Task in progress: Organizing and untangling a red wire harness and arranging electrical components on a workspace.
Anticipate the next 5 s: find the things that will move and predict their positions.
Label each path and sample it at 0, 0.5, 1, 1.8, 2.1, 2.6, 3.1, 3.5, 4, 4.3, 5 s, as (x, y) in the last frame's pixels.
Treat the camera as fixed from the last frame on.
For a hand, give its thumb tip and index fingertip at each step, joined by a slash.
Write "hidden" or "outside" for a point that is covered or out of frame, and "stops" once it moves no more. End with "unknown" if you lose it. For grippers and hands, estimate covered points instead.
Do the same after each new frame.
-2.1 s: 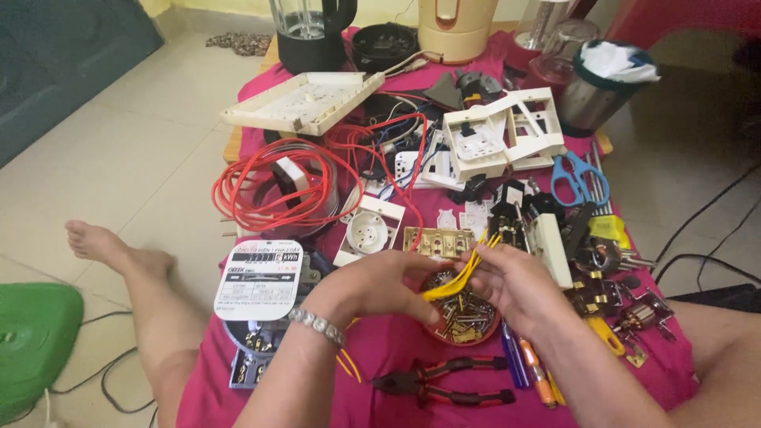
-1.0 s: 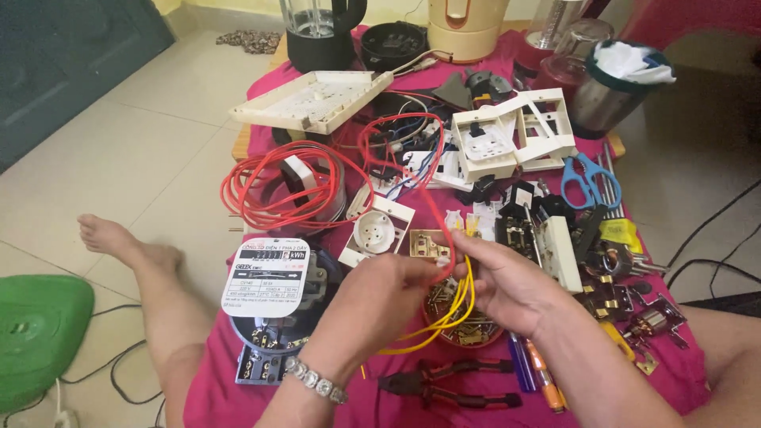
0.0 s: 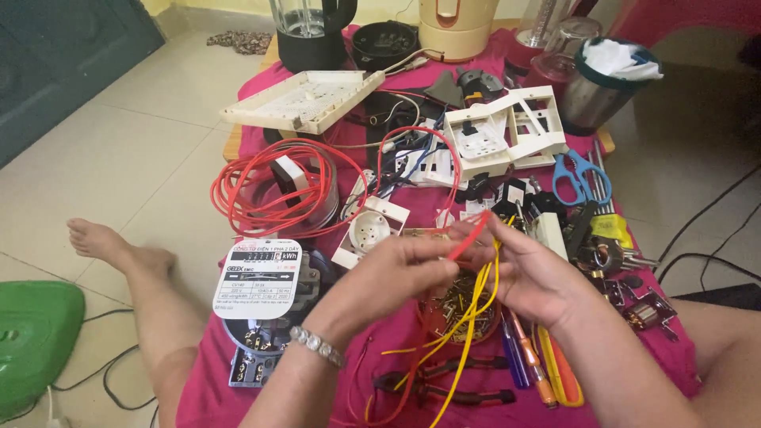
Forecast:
bundle of yellow and red wires: (473, 291) (488, 285) (496, 300) (485, 292) (480, 282) (473, 298) (468, 300) (477, 291) (502, 283) (502, 280) (488, 280)
short red wire: (422, 128) (422, 128) (422, 128) (453, 231) (465, 272) (471, 286) (469, 273) hidden hidden hidden hidden
left hand: (454, 268)/(468, 251) (440, 299)/(456, 293) (416, 182)/(384, 159) (446, 236)/(452, 219) (436, 300)/(440, 293) (395, 391)/(398, 390) (359, 387)/(360, 386) (376, 244)/(378, 249) (365, 157)/(330, 146) (357, 161)/(324, 140) (438, 201)/(435, 185)
right hand: (491, 217)/(459, 226) (550, 210)/(521, 207) (535, 232)/(521, 226) (546, 185)/(484, 210) (547, 207)/(539, 215) (560, 205)/(547, 203) (556, 195)/(540, 197) (558, 201)/(543, 207) (520, 193)/(506, 198) (517, 193)/(503, 199) (506, 185)/(482, 182)

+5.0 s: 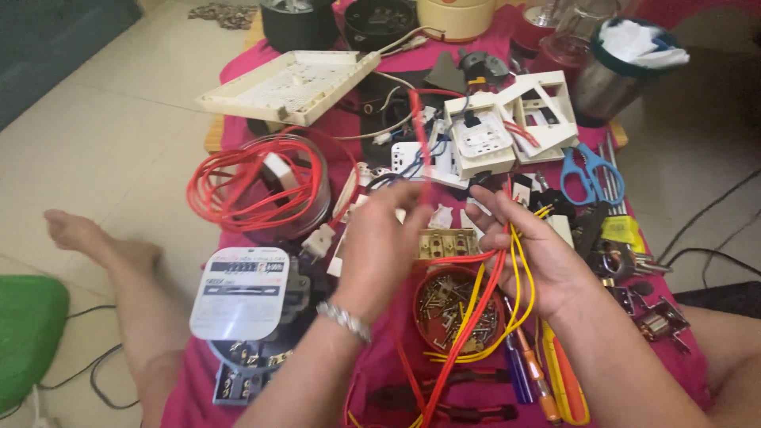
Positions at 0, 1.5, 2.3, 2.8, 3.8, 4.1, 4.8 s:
bundle of yellow and red wires: (482, 297) (472, 319) (491, 305) (503, 301) (428, 234) (455, 243) (458, 237)
long coiled red wire: (258, 187) (258, 187) (258, 187) (258, 187) (258, 187) (258, 187) (243, 197)
left hand: (428, 214)/(425, 194) (389, 252)/(408, 268) (500, 239)/(513, 243) (538, 261)/(505, 242) (423, 251)/(432, 256) (404, 244)/(369, 216) (401, 186)/(371, 158)
right hand: (501, 194)/(475, 189) (465, 219)/(432, 213) (560, 182)/(522, 186) (571, 178)/(552, 191) (567, 189)/(540, 196) (591, 210)/(572, 215) (586, 202)/(572, 216)

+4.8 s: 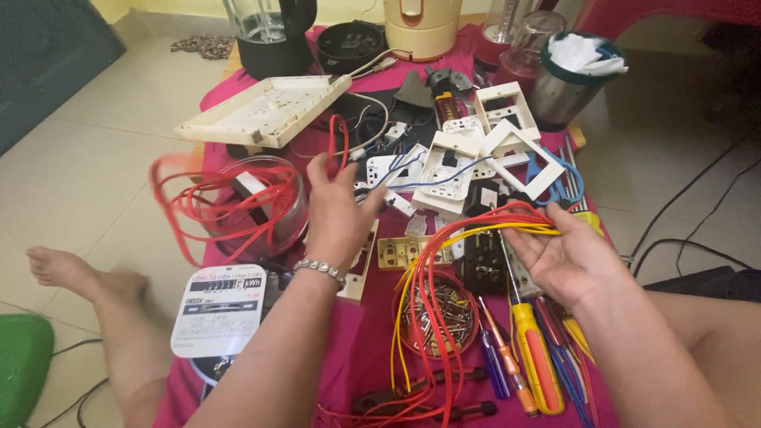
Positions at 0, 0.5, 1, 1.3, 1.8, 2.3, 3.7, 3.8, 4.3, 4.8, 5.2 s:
bundle of yellow and red wires: (442, 238) (439, 231) (439, 231) (442, 232) (442, 233) (442, 235) (425, 234) (425, 234) (425, 236) (423, 233) (413, 215)
long coiled red wire: (232, 208) (239, 202) (235, 205) (235, 205) (235, 205) (235, 205) (235, 205) (235, 205) (230, 206) (216, 205) (219, 206)
thin blue wire: (434, 182) (387, 158) (387, 124) (412, 130) (411, 140) (390, 145) (355, 119) stops
left hand: (383, 191)/(354, 166) (373, 172)/(366, 176) (395, 134)/(373, 107) (382, 160)/(373, 129) (353, 186)/(355, 177) (363, 180)/(362, 173) (361, 231)/(352, 202) (338, 234)/(336, 222) (324, 189)/(319, 203) (305, 187)/(293, 158) (446, 222)/(441, 213)
right hand: (559, 197)/(548, 211) (547, 192)/(537, 206) (540, 189)/(529, 204) (545, 188)/(535, 202) (545, 188)/(536, 204) (544, 190)/(535, 205) (533, 192)/(523, 205) (534, 192)/(524, 205) (537, 196)/(527, 209) (535, 196)/(523, 207) (519, 164)/(500, 170)

